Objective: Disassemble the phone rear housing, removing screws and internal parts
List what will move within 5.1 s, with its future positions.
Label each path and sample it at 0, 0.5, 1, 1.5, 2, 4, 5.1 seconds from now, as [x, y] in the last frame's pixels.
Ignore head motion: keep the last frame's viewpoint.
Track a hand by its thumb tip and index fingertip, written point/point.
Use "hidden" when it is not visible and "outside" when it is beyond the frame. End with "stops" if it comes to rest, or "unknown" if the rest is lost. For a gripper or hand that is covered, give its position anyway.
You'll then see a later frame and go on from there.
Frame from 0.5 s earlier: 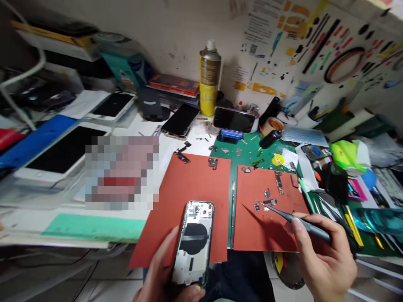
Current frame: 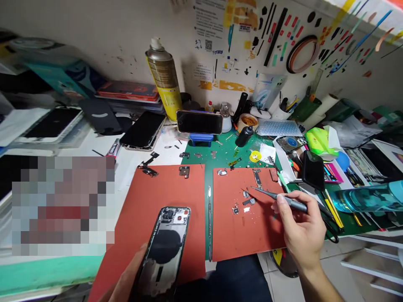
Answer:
dark gray precision screwdriver: [285, 200] [288, 190] [288, 187] [296, 192] [351, 204] [288, 200] [372, 241]
narrow phone logic board: [258, 179] [258, 179] [258, 179] [258, 179] [258, 179] [279, 192] [281, 200]
right hand: [278, 199]/[286, 195] [285, 186]/[290, 187] [287, 179]/[290, 183] [296, 185]/[299, 189] [335, 191]/[339, 183] [285, 201]/[288, 209] [348, 229]/[341, 242]

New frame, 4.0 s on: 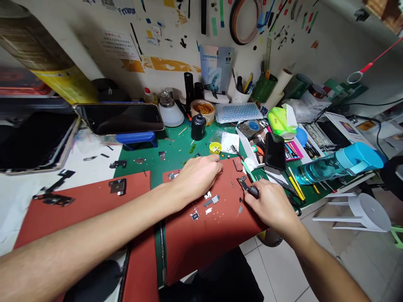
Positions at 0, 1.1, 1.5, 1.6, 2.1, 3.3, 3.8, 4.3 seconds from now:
phone rear housing: [98, 281] [98, 281] [98, 281] [98, 281] [98, 299] outside outside [97, 299]
dark gray precision screwdriver: [253, 190] [318, 223] [253, 253] [225, 264] outside [79, 292] [79, 293] [89, 285]
narrow phone logic board: [243, 184] [247, 192] stops
right hand: [250, 191]/[254, 199] [298, 216]/[294, 230] [250, 262]/[245, 250] [221, 275]/[219, 258] [148, 298]/outside outside outside outside

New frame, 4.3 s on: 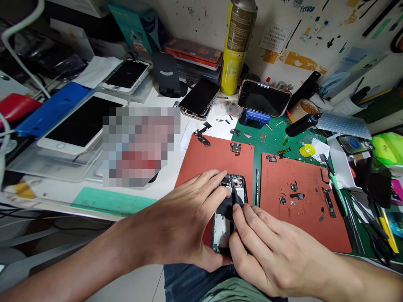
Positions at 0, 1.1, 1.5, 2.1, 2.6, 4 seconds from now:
phone rear housing: [229, 213] [229, 214] [228, 214] [226, 213] [227, 213] [241, 214]
dark gray precision screwdriver: [237, 201] [235, 210] [235, 210] [237, 211] [237, 212] [314, 219]
left hand: [224, 252]/[230, 204] [226, 264]/[227, 200] [218, 263]/[226, 201] [219, 251]/[226, 199] [219, 255]/[225, 198] [272, 204]/[275, 210]
right hand: [239, 254]/[232, 235] [246, 248]/[227, 238] [238, 246]/[228, 237] [237, 236]/[229, 237] [238, 238]/[230, 235] [327, 218]/[320, 216]

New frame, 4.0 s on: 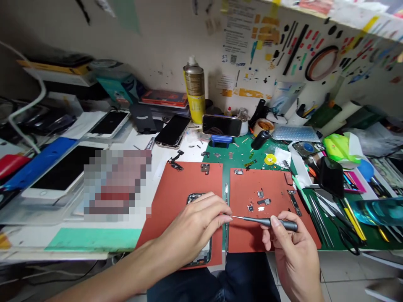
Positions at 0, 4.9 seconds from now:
left hand: [227, 215]/[231, 219] [194, 266]/[200, 239]
right hand: [273, 218]/[276, 218] [260, 212]/[268, 191]

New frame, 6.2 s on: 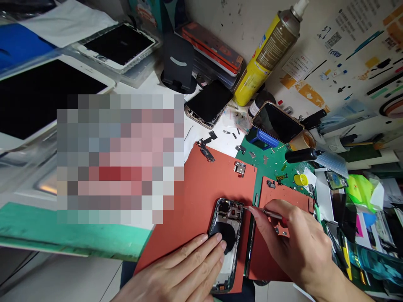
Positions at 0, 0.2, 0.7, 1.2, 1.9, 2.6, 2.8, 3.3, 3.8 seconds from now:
silver screwdriver with red cap: [269, 214] [262, 211] [262, 211] [261, 213] [271, 216] [308, 253] [323, 267] outside outside
right hand: [262, 213]/[262, 213] [263, 217]/[257, 221] [264, 219]/[259, 220] [264, 216]/[260, 216] [270, 217]/[273, 213] [318, 253]/[318, 242] [335, 267]/[326, 255] outside/[353, 299] [354, 301]/outside

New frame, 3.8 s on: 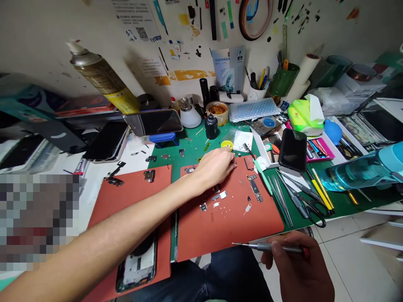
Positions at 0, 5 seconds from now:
right hand: [275, 242]/[285, 245] [352, 251]/[352, 243]

